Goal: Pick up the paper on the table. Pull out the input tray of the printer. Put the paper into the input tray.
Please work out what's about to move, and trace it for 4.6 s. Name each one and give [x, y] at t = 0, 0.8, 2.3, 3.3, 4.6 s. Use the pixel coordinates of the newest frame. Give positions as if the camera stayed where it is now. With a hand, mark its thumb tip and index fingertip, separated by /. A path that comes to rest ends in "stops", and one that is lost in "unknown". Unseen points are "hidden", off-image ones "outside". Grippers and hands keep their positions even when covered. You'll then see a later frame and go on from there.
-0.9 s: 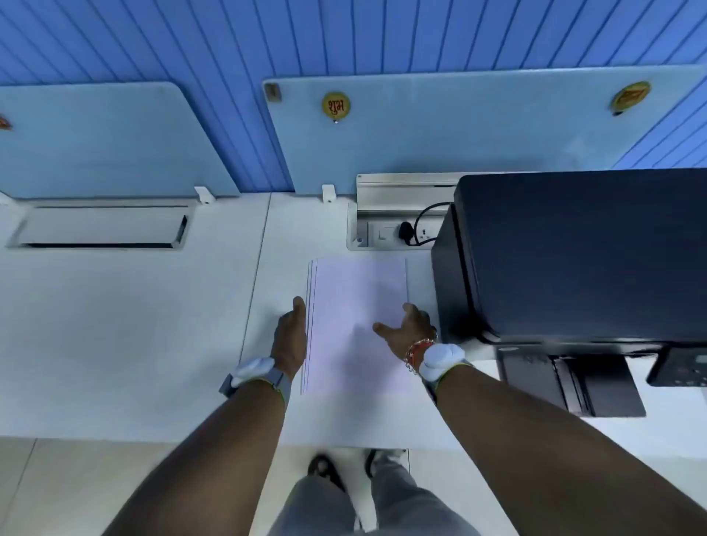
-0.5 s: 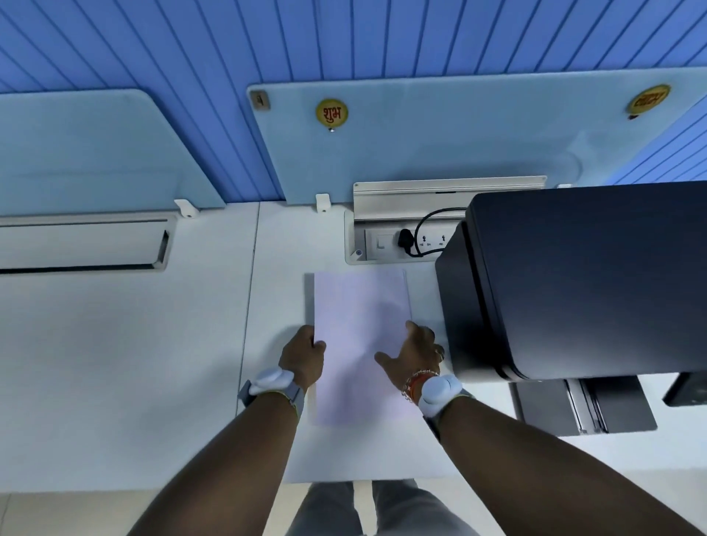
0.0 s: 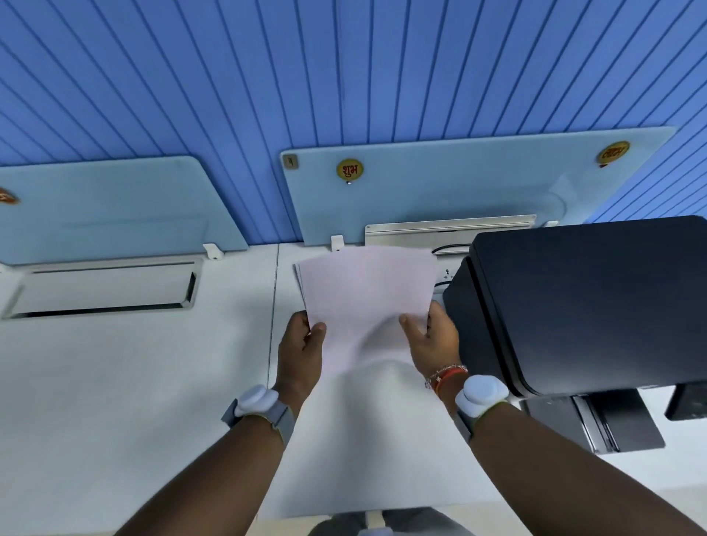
stack of white paper: [367, 309] [377, 332] [383, 361] stops
black printer input tray: [597, 421] [597, 421] [637, 446] [703, 476] outside
left hand: [323, 325]/[323, 321] [338, 333]/[339, 325] [565, 483]/[551, 444] [599, 481]/[575, 419] [393, 415]/[367, 386]
right hand: [403, 317]/[406, 305] [422, 336]/[416, 322] [622, 471]/[611, 455] [638, 483]/[616, 440] [417, 422]/[417, 377]

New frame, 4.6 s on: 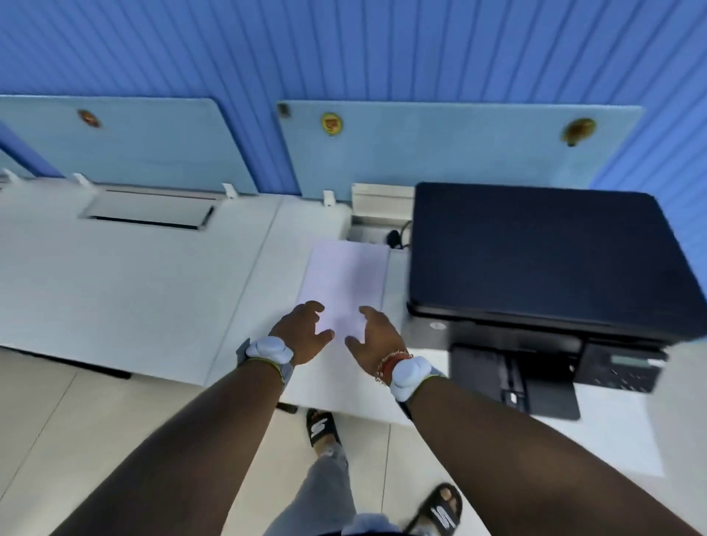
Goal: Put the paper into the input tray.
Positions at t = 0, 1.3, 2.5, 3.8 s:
stack of white paper: [342, 293] [354, 345] [541, 418] [541, 397]
left hand: [333, 334]/[321, 310] [314, 336]/[314, 334] [496, 404]/[487, 400] [496, 450]/[501, 389]
right hand: [350, 342]/[365, 312] [386, 337]/[386, 329] [592, 426]/[597, 428] [549, 485]/[576, 416]

